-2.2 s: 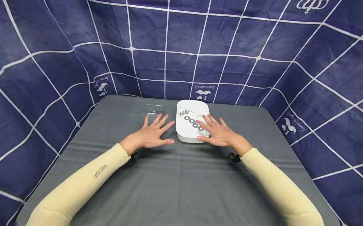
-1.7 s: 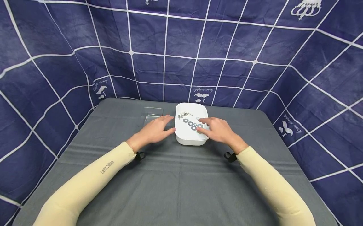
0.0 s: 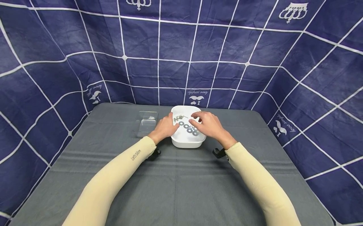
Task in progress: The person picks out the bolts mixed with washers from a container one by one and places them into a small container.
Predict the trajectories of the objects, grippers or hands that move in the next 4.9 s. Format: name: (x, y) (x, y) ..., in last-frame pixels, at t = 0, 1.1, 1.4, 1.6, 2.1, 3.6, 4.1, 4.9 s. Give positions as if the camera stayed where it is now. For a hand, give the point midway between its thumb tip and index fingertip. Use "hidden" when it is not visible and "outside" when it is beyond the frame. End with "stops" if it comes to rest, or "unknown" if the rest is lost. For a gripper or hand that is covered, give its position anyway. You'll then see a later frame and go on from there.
right hand: (188, 119) (181, 106) (180, 107) (180, 107) (182, 111) (184, 118) (184, 119) (187, 119)

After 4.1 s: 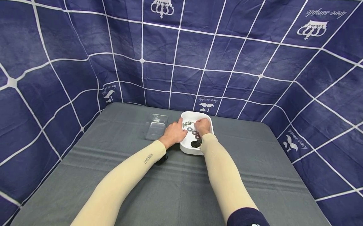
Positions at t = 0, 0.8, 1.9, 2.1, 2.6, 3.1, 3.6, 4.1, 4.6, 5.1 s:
small metal bolt: (193, 122) (194, 123) (193, 123) (193, 124) (193, 123) (193, 119) (193, 118) (192, 115) (191, 113) (187, 111)
left hand: (181, 125) (181, 125) (181, 125) (181, 125) (182, 125) (182, 126) (182, 126) (182, 126) (178, 122) (170, 119)
right hand: (194, 125) (197, 125) (196, 125) (195, 125) (195, 125) (196, 122) (197, 121) (195, 118) (192, 115) (189, 112)

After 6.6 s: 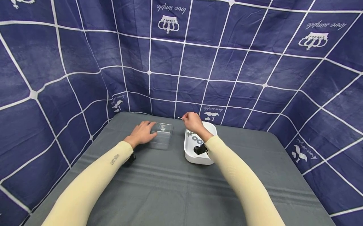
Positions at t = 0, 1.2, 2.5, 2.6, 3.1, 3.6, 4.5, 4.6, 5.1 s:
small metal bolt: (180, 118) (167, 117) (162, 126) (161, 126) (161, 127) (164, 129) stops
left hand: (153, 128) (152, 128) (153, 128) (153, 128) (153, 129) (153, 128) (153, 127) (154, 127) (161, 126)
right hand: (181, 118) (167, 119) (163, 126) (164, 126) (162, 127) (160, 127) (163, 125) (164, 124) (170, 123)

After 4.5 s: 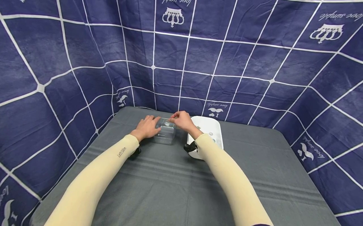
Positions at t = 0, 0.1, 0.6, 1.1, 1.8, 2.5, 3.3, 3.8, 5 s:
left hand: (157, 123) (158, 123) (164, 122) (170, 122) (179, 122) (189, 124) (194, 126) (191, 127) (190, 128)
right hand: (167, 120) (168, 120) (173, 119) (179, 117) (188, 116) (197, 116) (203, 118) (202, 119) (199, 122)

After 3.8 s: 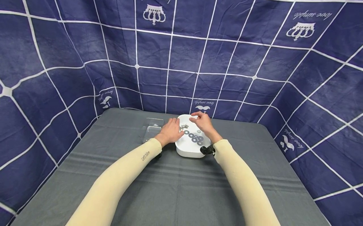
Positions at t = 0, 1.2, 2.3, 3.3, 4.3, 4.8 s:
right hand: (188, 117) (186, 121) (187, 126) stops

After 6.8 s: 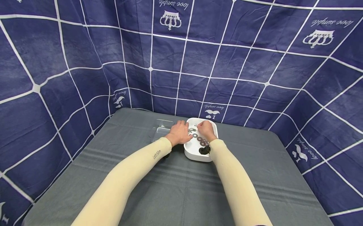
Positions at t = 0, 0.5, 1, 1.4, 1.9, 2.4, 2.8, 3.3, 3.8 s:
small metal bolt: (196, 126) (195, 122) (193, 120) (190, 118) (184, 117) (178, 116) (173, 116) (170, 117) (167, 118)
left hand: (187, 130) (187, 130) (184, 127) (179, 124) (171, 122) (163, 121) (159, 122) (154, 124) (153, 125)
right hand: (197, 128) (196, 125) (194, 121) (190, 119) (184, 119) (178, 118) (173, 118) (170, 119) (167, 120)

